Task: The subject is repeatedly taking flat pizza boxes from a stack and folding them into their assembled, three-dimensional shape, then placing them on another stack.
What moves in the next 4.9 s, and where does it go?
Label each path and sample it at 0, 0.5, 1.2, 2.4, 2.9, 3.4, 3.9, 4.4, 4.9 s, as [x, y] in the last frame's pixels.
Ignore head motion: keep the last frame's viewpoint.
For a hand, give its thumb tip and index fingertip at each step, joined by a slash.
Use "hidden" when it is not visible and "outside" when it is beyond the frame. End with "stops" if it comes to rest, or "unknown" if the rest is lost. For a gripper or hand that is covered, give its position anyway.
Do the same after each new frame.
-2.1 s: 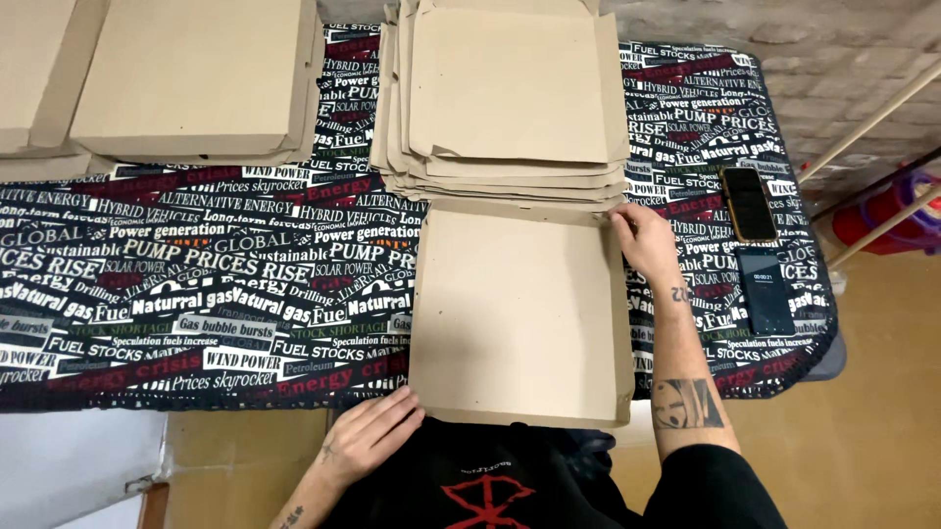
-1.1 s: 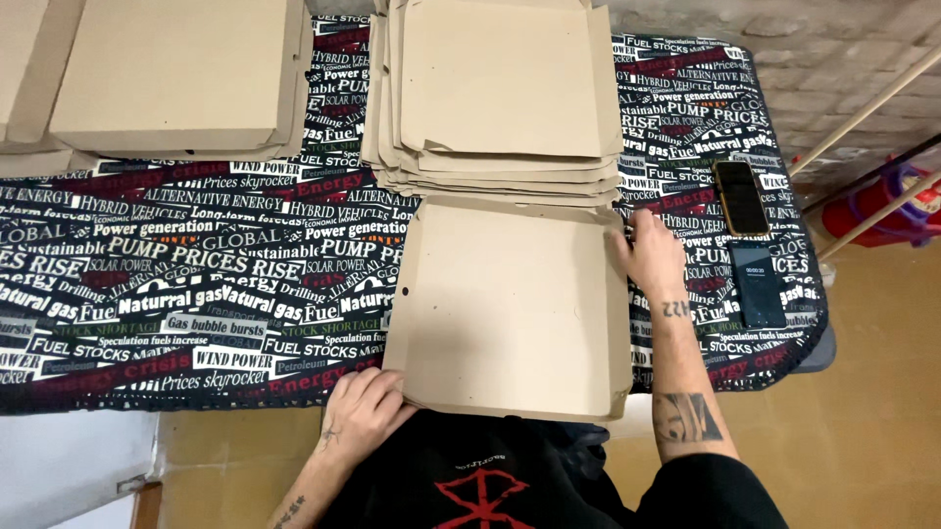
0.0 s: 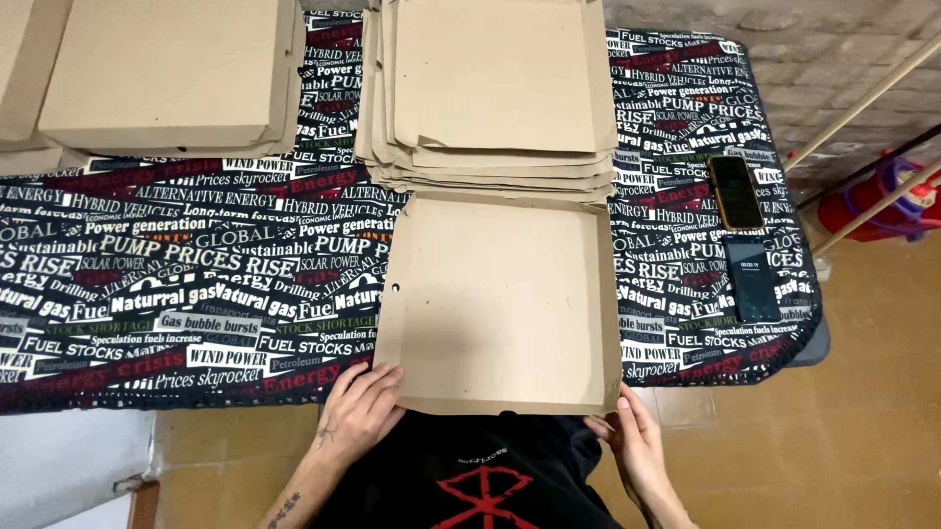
cardboard pizza box lid: [500, 304] [493, 309] [508, 301] [552, 30] stops
cardboard pizza box lid: [168, 60] [168, 60] [168, 60] [168, 60] [162, 51] [165, 59] [350, 52] [508, 294] [500, 297]
left hand: [401, 396]/[393, 395] [385, 397]/[399, 395] [395, 403]/[415, 392] [373, 132]/[347, 98] [284, 124]/[253, 98] [251, 107]/[243, 68] [303, 199]/[328, 155] [410, 378]/[428, 357] [418, 401]/[400, 347]
right hand: [622, 403]/[616, 379] [603, 414]/[600, 383] [628, 399]/[627, 376] [594, 224]/[606, 201] [597, 284]/[601, 263] [597, 284]/[602, 265] [596, 284]/[600, 266] [610, 314]/[610, 289] [608, 314]/[615, 276]

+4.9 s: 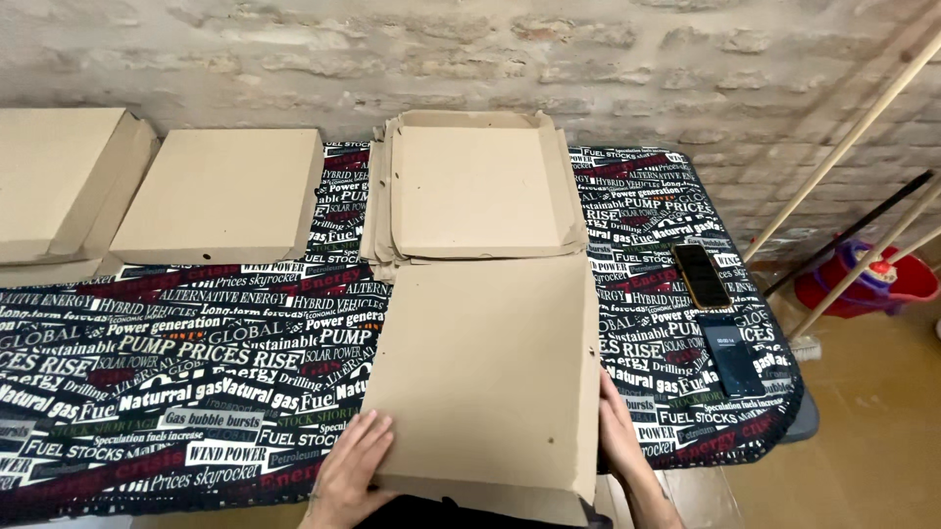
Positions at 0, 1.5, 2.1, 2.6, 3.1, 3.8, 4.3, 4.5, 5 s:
cardboard pizza box lid: [485, 382] [170, 363] stops
cardboard pizza box base tray: hidden [480, 417] [484, 415] [491, 408] [504, 347] [500, 338] [505, 341] stops
left hand: [409, 495]/[391, 437] [361, 366]/[355, 350] [391, 332]/[398, 333] [403, 327]/[396, 315] [394, 319]/[377, 291] [407, 468]/[425, 463] [429, 470]/[433, 457] [428, 467]/[434, 458] [429, 468]/[406, 457]
right hand: [589, 396]/[592, 359] [564, 315]/[558, 314] [567, 314]/[562, 315] [576, 325]/[563, 314] [589, 261]/[593, 250] [619, 405]/[617, 393] [618, 418]/[607, 402] [608, 415]/[601, 396] [597, 423]/[599, 389]

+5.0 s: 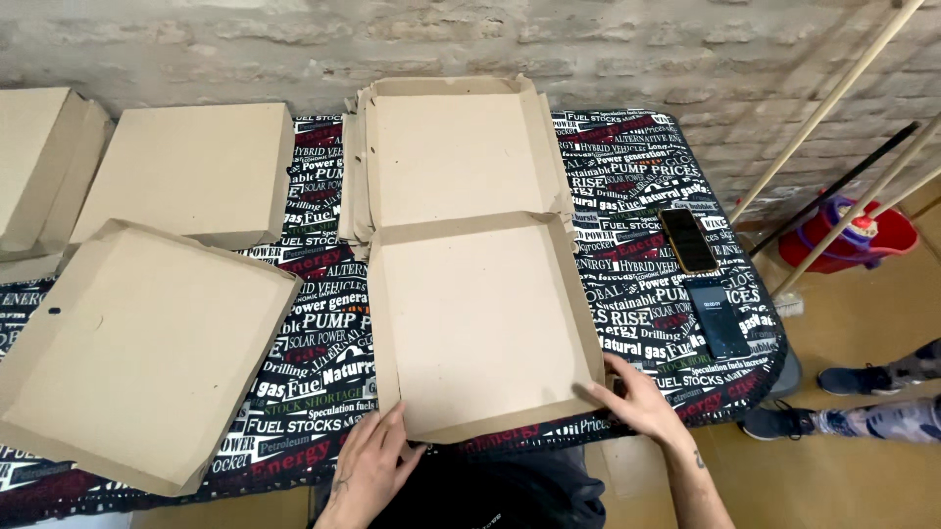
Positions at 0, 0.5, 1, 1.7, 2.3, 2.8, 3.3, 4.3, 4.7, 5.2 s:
cardboard pizza box lid: [147, 354] [147, 354] [147, 354] [147, 354] [147, 354] [268, 335] [455, 286] [469, 293] [464, 318] [452, 376]
cardboard pizza box base tray: [485, 325] [481, 307] [480, 163] [461, 169] [471, 161] stops
left hand: [424, 444]/[400, 434] [398, 433]/[406, 419] [389, 270]/[390, 263] [380, 257]/[373, 231] [353, 290]/[327, 262] [345, 407]/[346, 385] [485, 386]/[495, 378] [396, 402]/[400, 402] [398, 446]/[387, 418] [358, 475]/[346, 474]
right hand: [589, 390]/[590, 357] [600, 356]/[588, 346] [580, 241]/[586, 222] [557, 252]/[565, 234] [592, 253]/[591, 242] [550, 324]/[544, 303] [572, 349]/[567, 307] [577, 365]/[569, 314] [582, 379]/[575, 337] [584, 342]/[578, 316]

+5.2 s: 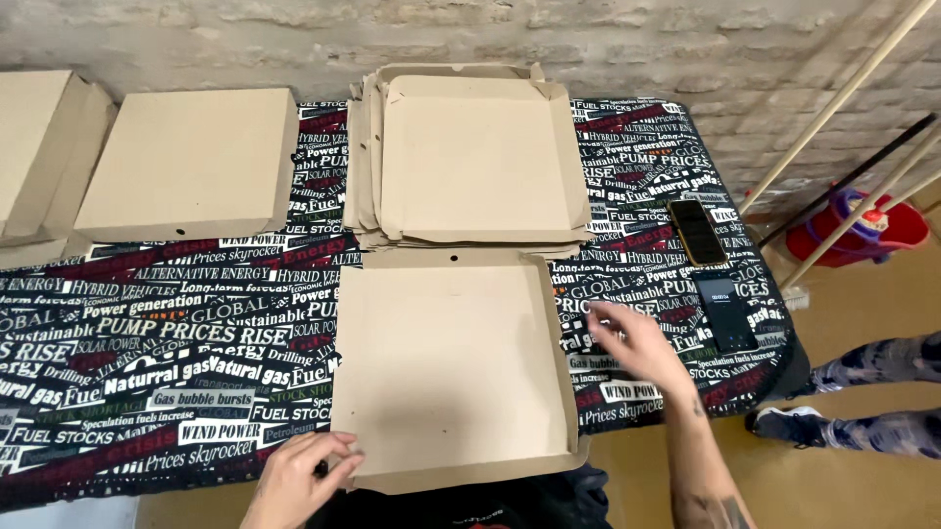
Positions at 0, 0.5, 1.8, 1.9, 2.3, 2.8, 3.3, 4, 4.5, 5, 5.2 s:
cardboard pizza box lid: [453, 367] [447, 377] [461, 263] [459, 214] [464, 158] [469, 160] [467, 161] [472, 165] [463, 154] stops
left hand: [358, 465]/[346, 463] [344, 457]/[343, 442] [344, 358]/[348, 358] [345, 313]/[347, 314] [373, 212]/[373, 197] [415, 232]/[398, 205] [422, 237]/[397, 203] [426, 263]/[403, 206] [444, 282]/[414, 231] [463, 321]/[442, 258] [328, 294]/[390, 237]
right hand: [587, 334]/[582, 308] [533, 269]/[531, 275] [612, 171]/[593, 163] [610, 179]/[591, 179] [567, 238]/[581, 211] [548, 233]/[556, 211] [542, 238]/[553, 212] [503, 249]/[516, 213] [508, 274]/[527, 237] [499, 306]/[517, 253] [570, 289]/[549, 244]

